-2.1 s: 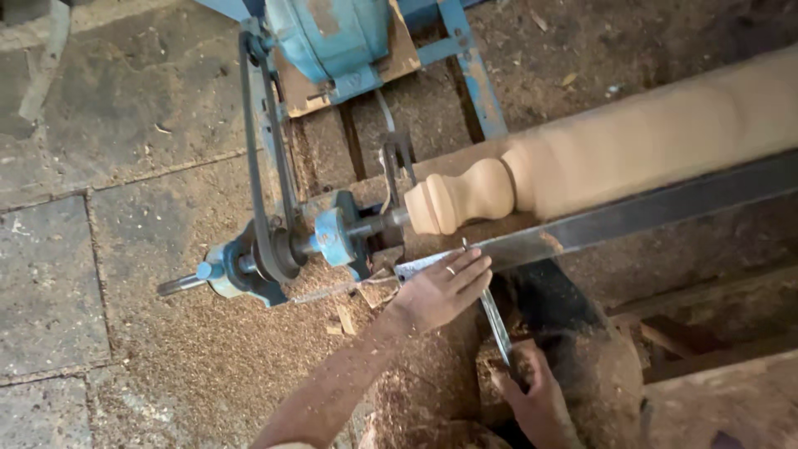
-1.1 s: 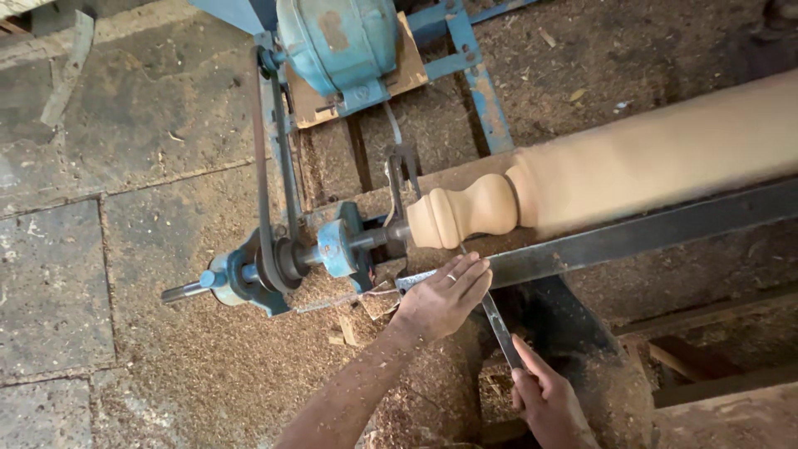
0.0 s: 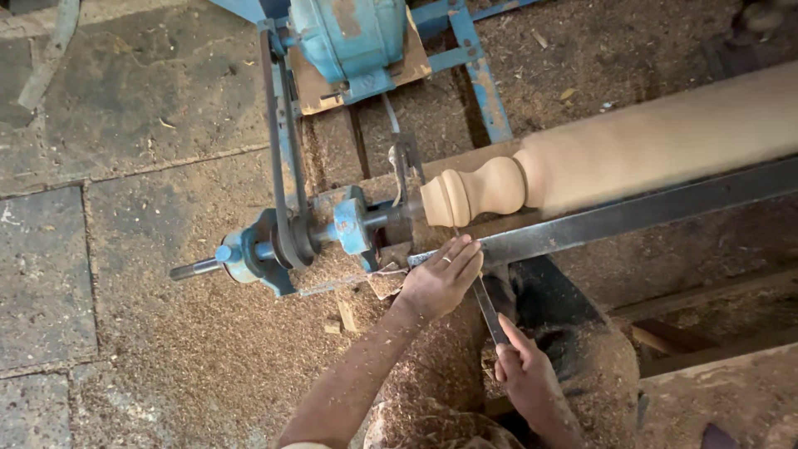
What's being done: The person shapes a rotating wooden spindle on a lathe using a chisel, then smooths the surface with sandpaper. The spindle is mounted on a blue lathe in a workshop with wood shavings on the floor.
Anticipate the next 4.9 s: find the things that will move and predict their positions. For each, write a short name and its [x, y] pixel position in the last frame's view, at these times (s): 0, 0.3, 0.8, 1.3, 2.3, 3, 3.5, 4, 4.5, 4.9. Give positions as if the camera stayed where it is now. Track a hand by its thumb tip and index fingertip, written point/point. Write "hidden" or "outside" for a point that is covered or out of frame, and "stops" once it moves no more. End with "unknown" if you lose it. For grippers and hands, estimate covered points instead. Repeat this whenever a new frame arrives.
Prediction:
narrow pointed chisel: [489, 312] [491, 310] [627, 386] [644, 428] hidden hidden hidden hidden hidden hidden
flat steel chisel: hidden hidden hidden hidden [517, 307] [512, 280] [466, 307] [444, 303] [438, 305] [457, 311]
left hand: [469, 277]/[477, 254] [475, 275]/[481, 253] [505, 349]/[530, 329] [535, 386]/[550, 365] [472, 300]/[500, 270] [474, 272]/[499, 239] [454, 271]/[479, 260] [451, 282]/[460, 257] [451, 278]/[457, 254] [424, 271]/[432, 243]
right hand: [500, 348]/[497, 320] [501, 346]/[498, 316] [632, 423]/[634, 415] outside [524, 338]/[527, 311] [528, 315]/[522, 290] [477, 330]/[458, 324] [441, 331]/[452, 303] [435, 325]/[451, 299] [458, 334]/[464, 308]

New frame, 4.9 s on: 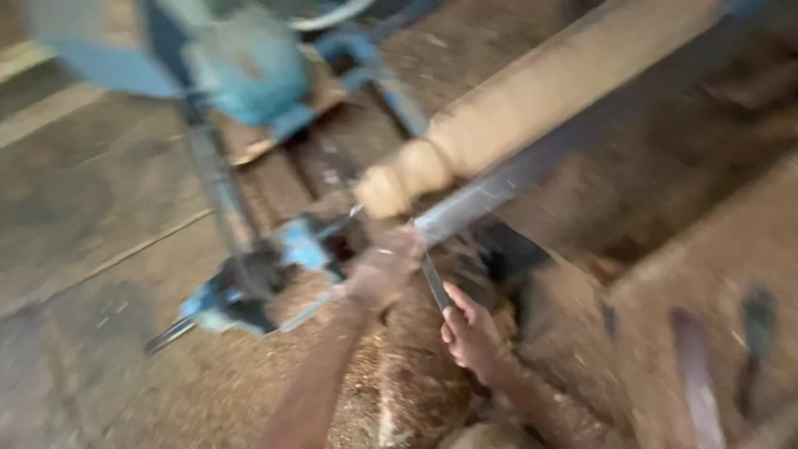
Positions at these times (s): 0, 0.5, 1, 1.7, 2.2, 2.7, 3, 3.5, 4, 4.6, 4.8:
flat steel chisel: [436, 287] [669, 321] stops
long dark turning gouge: [610, 322] [595, 347] [509, 266] [476, 264] [476, 261] [475, 263] [475, 265] [475, 268] [469, 272] [461, 279] [457, 280]
left hand: [396, 263]/[393, 234] [502, 301]/[496, 271] [424, 291]/[438, 257] [441, 244]/[447, 213] [441, 245]/[447, 212] [440, 245]/[447, 214] [441, 246]/[447, 214] [442, 243]/[446, 214] [440, 248]/[446, 217] [442, 245]/[444, 218] [446, 245]/[446, 218]
right hand: [447, 311]/[446, 287] [620, 366]/[638, 346] [546, 296]/[533, 300] [505, 290]/[493, 268] [503, 288]/[491, 266] [501, 291]/[490, 268] [502, 294]/[489, 267] [495, 294]/[486, 271] [490, 302]/[480, 278] [473, 309]/[472, 285] [470, 312]/[466, 288]

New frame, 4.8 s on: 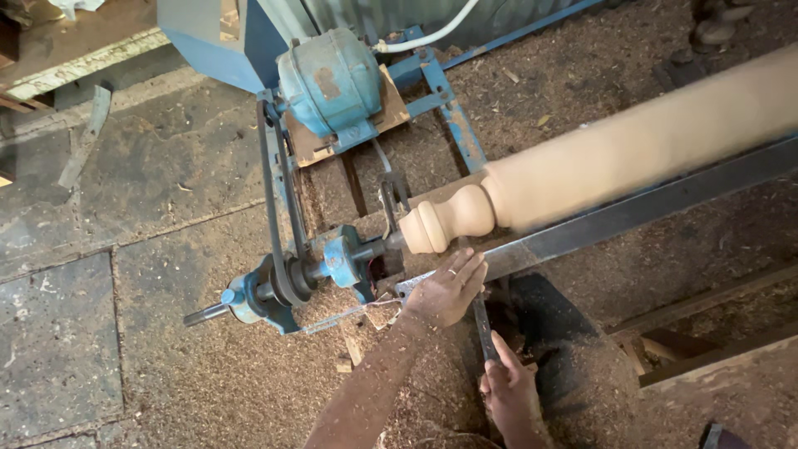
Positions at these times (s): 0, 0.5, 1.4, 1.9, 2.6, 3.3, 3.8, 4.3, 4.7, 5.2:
long dark turning gouge: [483, 327] [474, 329] [517, 322] [524, 316] [531, 316] [535, 307] [521, 311] [523, 316] [528, 311] [533, 305]
left hand: [478, 290]/[484, 264] [480, 292]/[482, 264] [497, 289]/[509, 264] [498, 288]/[509, 263] [497, 287]/[516, 262] [500, 285]/[514, 255] [500, 286]/[512, 258] [501, 284]/[517, 259] [500, 282]/[511, 257] [498, 280]/[506, 256]
right hand: [488, 363]/[491, 337] [473, 363]/[482, 339] [526, 363]/[528, 333] [540, 357]/[538, 327] [543, 350]/[539, 319] [560, 344]/[550, 313] [539, 354]/[536, 328] [536, 352]/[534, 324] [550, 350]/[543, 322] [560, 342]/[552, 312]

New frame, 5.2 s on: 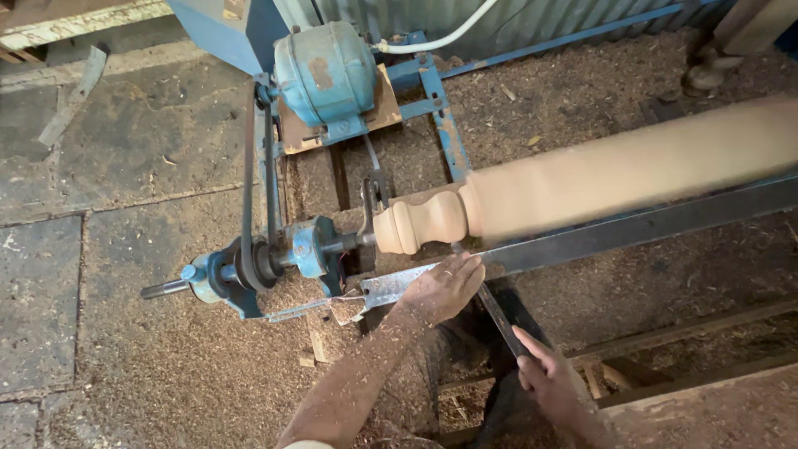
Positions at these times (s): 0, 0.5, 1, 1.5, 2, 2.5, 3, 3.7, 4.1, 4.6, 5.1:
long dark turning gouge: [500, 321] [509, 312] [513, 309] [495, 323] [475, 329] [482, 327] [488, 326] [491, 323] [492, 319] [494, 315] [496, 309]
left hand: [467, 291]/[479, 268] [469, 288]/[481, 265] [466, 285]/[475, 260] [467, 295]/[480, 270] [453, 295]/[471, 272] [456, 296]/[470, 271] [456, 293]/[469, 268] [453, 288]/[467, 267] [460, 289]/[470, 266] [459, 284]/[465, 259] [465, 291]/[464, 259]
right hand: [521, 360]/[517, 329] [532, 348]/[527, 317] [542, 342]/[530, 309] [515, 365]/[512, 332] [480, 372]/[484, 343] [493, 368]/[495, 337] [503, 362]/[503, 332] [507, 356]/[509, 328] [510, 354]/[510, 322] [510, 347]/[511, 316] [517, 343]/[516, 312]

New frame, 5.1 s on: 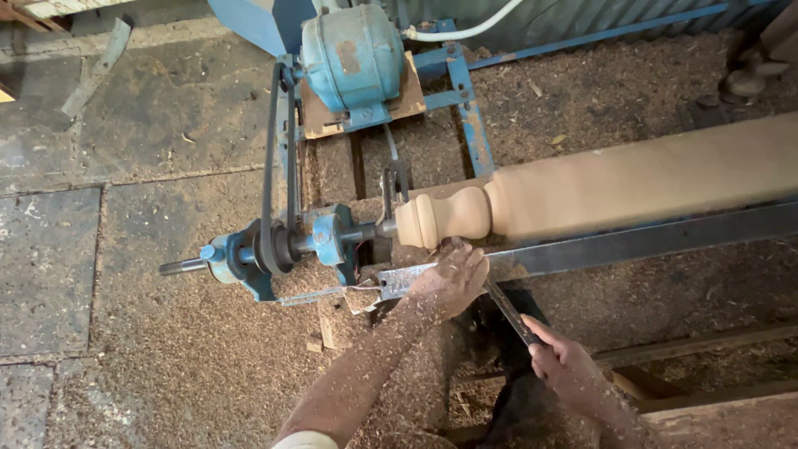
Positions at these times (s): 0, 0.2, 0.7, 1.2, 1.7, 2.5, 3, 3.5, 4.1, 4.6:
long dark turning gouge: [510, 313] [511, 312] [520, 309] [523, 301] [481, 330] [445, 347] [451, 346] stops
left hand: [481, 293]/[482, 261] [480, 290]/[482, 259] [489, 295]/[482, 258] [485, 292]/[484, 259] [453, 306]/[461, 281] [420, 304]/[438, 285] stops
right hand: [529, 349]/[530, 317] [534, 348]/[531, 315] [538, 335]/[536, 307] [549, 326]/[541, 300] [501, 375]/[501, 343] [445, 384]/[458, 355] [450, 382]/[455, 353] [450, 379]/[461, 349] stops

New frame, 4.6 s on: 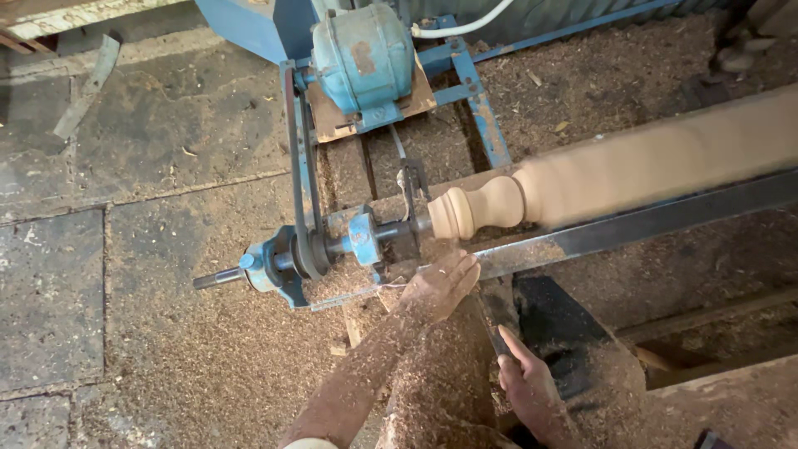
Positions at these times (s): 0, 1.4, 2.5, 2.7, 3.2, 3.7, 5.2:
flat steel chisel: [707, 442] hidden hidden hidden hidden hidden [515, 310]
left hand: [458, 288]/[476, 266] [468, 293]/[467, 263] [458, 290]/[470, 267] [455, 287]/[472, 264] [458, 285]/[467, 261] [462, 292]/[457, 263] [465, 312]/[494, 283]
right hand: [500, 359]/[504, 329] [523, 343]/[511, 312] [489, 364]/[488, 334] [496, 356]/[495, 326] [511, 346]/[504, 316] [522, 345]/[513, 315] [510, 321]/[494, 332]

